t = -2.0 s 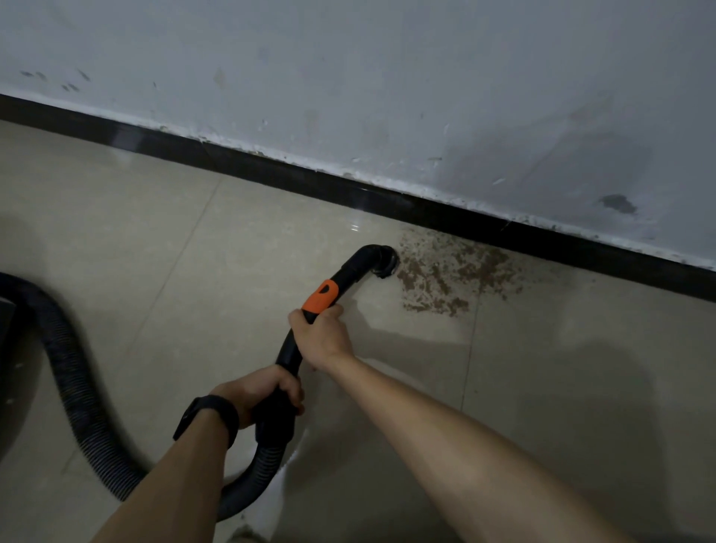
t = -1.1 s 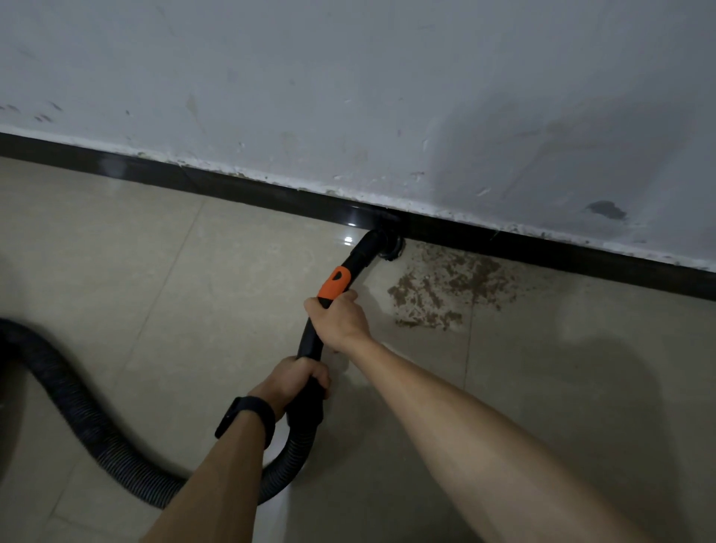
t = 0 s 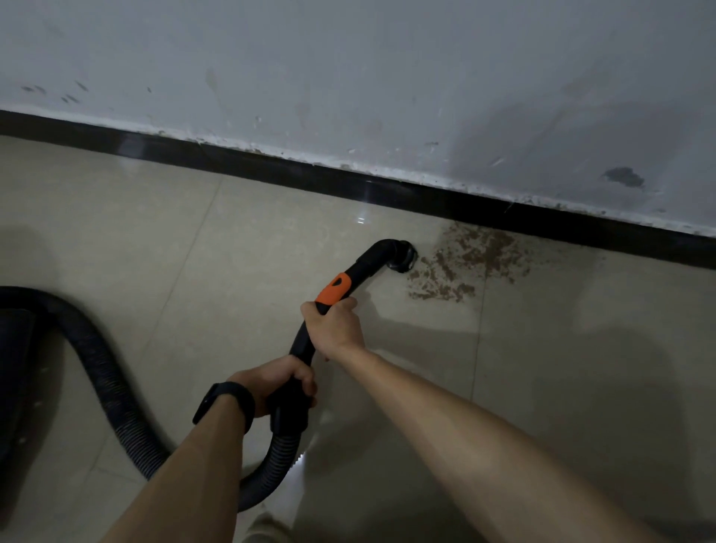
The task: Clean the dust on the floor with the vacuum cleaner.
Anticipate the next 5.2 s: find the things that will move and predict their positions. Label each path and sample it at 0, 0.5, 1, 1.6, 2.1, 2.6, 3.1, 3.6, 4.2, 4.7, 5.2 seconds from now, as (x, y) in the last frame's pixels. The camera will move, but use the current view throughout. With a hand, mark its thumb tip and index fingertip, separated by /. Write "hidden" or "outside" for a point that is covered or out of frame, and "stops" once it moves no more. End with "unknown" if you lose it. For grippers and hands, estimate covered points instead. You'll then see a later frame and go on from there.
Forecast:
black vacuum hose wand with orange collar: (332, 291) (330, 330) (346, 312) (361, 285) (378, 266) (390, 256) (371, 289) (355, 322) (377, 314) (406, 281) (435, 274)
left hand: (311, 395)/(299, 383) (286, 444)/(284, 420) (307, 423)/(305, 400) (333, 387)/(325, 374) (355, 365)/(352, 358) (370, 352)/(369, 351) (337, 390)/(333, 379) (308, 430)/(304, 408) (322, 418)/(324, 403) (358, 373)/(360, 368) (399, 377)/(395, 368)
right hand: (309, 303)/(333, 309) (305, 343)/(328, 344) (317, 323)/(343, 327) (337, 297)/(358, 300) (353, 275)/(373, 283) (366, 266)/(385, 274) (346, 298)/(369, 305) (328, 332)/(356, 334) (347, 322)/(370, 329) (381, 282)/(401, 292) (409, 273)/(416, 272)

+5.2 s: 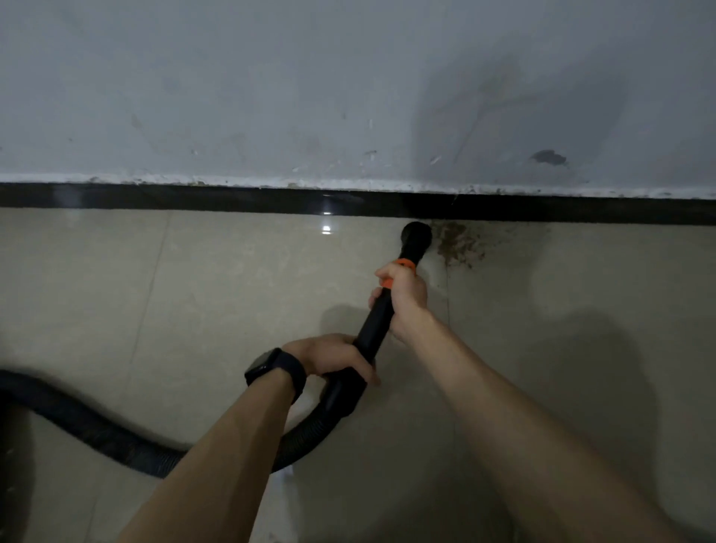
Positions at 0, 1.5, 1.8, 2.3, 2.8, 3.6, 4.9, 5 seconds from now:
black vacuum hose wand with orange collar: (396, 277) (595, 279) (578, 275) (523, 273) (578, 352) (403, 369) (495, 277) (494, 275)
left hand: (378, 382)/(373, 373) (551, 338)/(536, 323) (528, 334)/(516, 319) (476, 339)/(465, 325) (502, 421)/(494, 402) (308, 462)/(317, 444) (455, 370)/(442, 355) (453, 370)/(442, 354)
right hand: (373, 279)/(379, 276) (579, 257)/(581, 264) (559, 259)/(567, 263) (508, 258)/(520, 266) (553, 333)/(560, 341) (383, 356)/(385, 363) (474, 264)/(477, 274) (472, 263)/(477, 272)

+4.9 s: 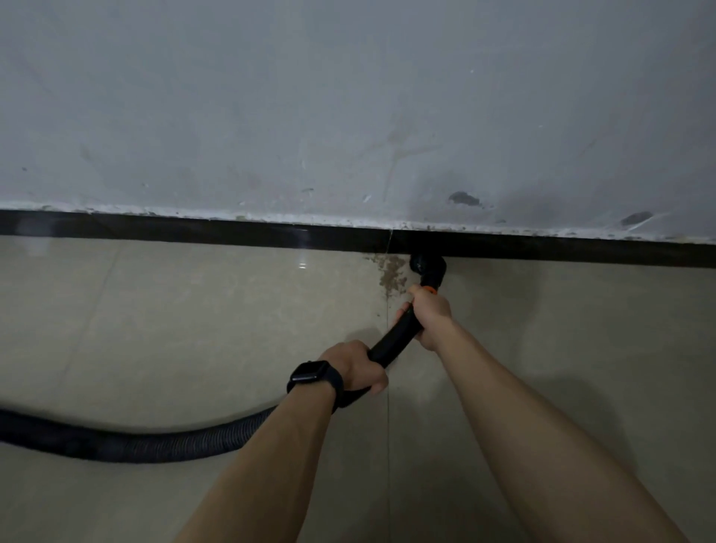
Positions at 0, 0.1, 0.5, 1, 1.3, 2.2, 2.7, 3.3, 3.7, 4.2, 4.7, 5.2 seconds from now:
black vacuum hose wand with orange collar: (420, 302) (419, 300) (397, 338) (351, 381) (370, 359) (368, 346) (363, 338) (395, 317) (395, 303) (368, 315) (366, 301) (331, 299)
left hand: (379, 391)/(372, 379) (377, 391)/(372, 377) (335, 436)/(331, 422) (249, 482)/(250, 463) (277, 447)/(280, 431) (286, 444)/(287, 432) (290, 445)/(287, 433) (334, 410)/(330, 392) (351, 395)/(342, 375) (316, 409)/(311, 391) (314, 383)/(307, 368) (287, 391)/(280, 377)
right hand: (405, 292)/(407, 300) (404, 291)/(407, 299) (382, 327)/(380, 339) (344, 369)/(342, 378) (360, 346)/(356, 354) (355, 335)/(351, 344) (346, 326)/(346, 337) (377, 308)/(377, 318) (378, 298)/(378, 305) (354, 305)/(351, 316) (354, 294)/(350, 299) (318, 294)/(316, 305)

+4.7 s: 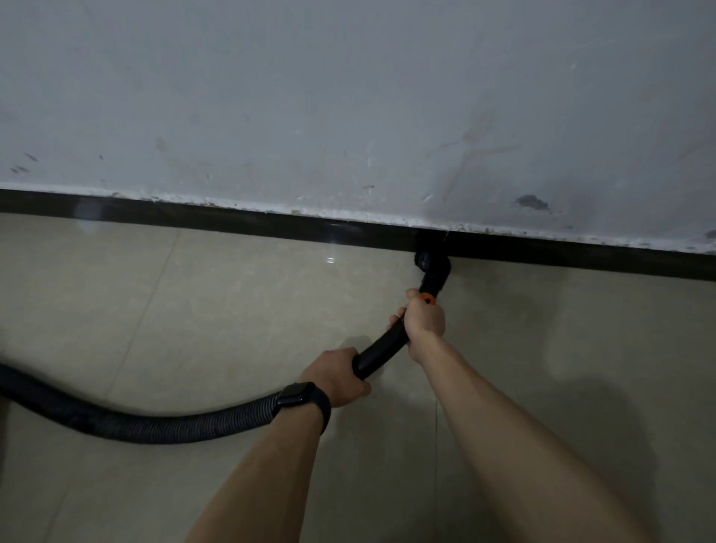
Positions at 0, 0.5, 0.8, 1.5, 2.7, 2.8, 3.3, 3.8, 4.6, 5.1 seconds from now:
black vacuum hose wand with orange collar: (421, 303) (384, 299) (354, 295) (410, 361) (446, 443) (456, 434) (470, 437) (506, 428) (472, 328) (469, 310)
left hand: (366, 384)/(358, 368) (339, 389)/(331, 374) (320, 394)/(314, 380) (320, 463)/(318, 441) (323, 473)/(329, 454) (336, 470)/(339, 450) (363, 426)/(374, 422) (408, 411)/(413, 409) (398, 369)/(396, 359) (395, 353)/(393, 344)
right hand: (407, 295)/(402, 301) (370, 294)/(368, 304) (339, 287)/(342, 297) (391, 344)/(394, 354) (454, 417)/(449, 422) (461, 409)/(459, 416) (482, 413)/(473, 420) (518, 406)/(506, 412) (464, 309)/(460, 325) (435, 309)/(441, 310)

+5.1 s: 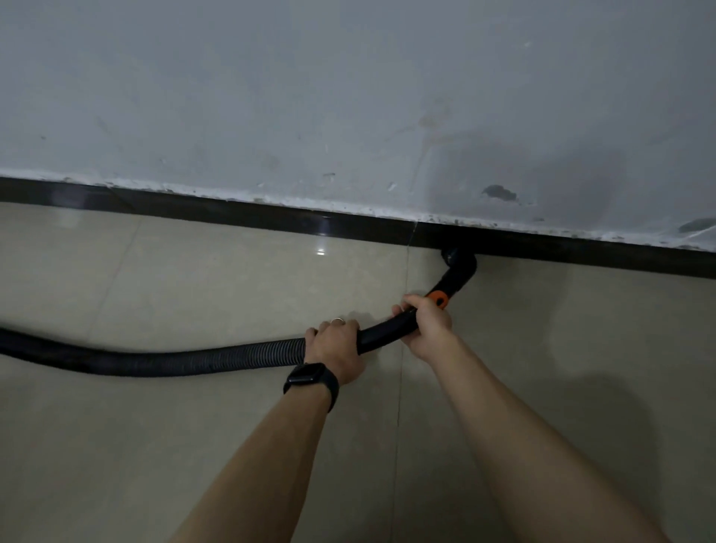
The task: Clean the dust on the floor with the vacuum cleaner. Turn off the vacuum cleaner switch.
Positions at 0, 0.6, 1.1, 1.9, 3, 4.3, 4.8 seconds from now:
black vacuum hose wand with orange collar: (432, 303) (342, 307) (304, 302) (298, 297) (324, 359) hidden hidden
left hand: (355, 348)/(354, 338) (294, 397)/(290, 376) (265, 396)/(261, 376) (261, 394)/(255, 373) (243, 400)/(252, 380) unknown
right hand: (399, 302)/(405, 303) (319, 323)/(326, 319) (286, 320)/(292, 316) (280, 310)/(289, 308) (301, 345)/(326, 385) unknown

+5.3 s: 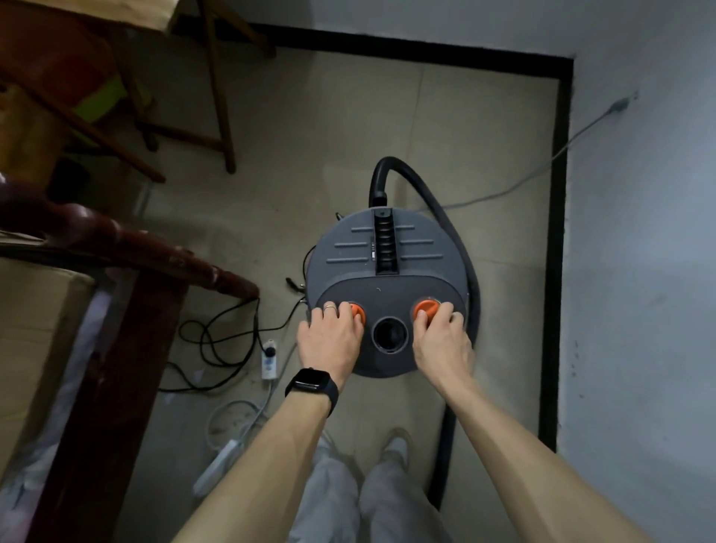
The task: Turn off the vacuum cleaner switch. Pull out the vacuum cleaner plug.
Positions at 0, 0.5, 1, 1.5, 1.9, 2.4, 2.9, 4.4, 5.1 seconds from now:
left hand: (354, 319)/(341, 322) (354, 316)/(342, 319) (354, 315)/(342, 321) (351, 313)/(344, 323) (350, 312)/(343, 322) (352, 313)/(341, 320) (321, 389)/(319, 373) (274, 364)/(264, 353) (274, 370)/(262, 353)
right hand: (423, 312)/(438, 319) (422, 317)/(437, 315) (423, 322)/(436, 314) (421, 319)/(436, 318) (424, 318)/(439, 317) (426, 317)/(438, 313) (378, 384)/(390, 360) (264, 357)/(269, 351) (264, 358)/(275, 359)

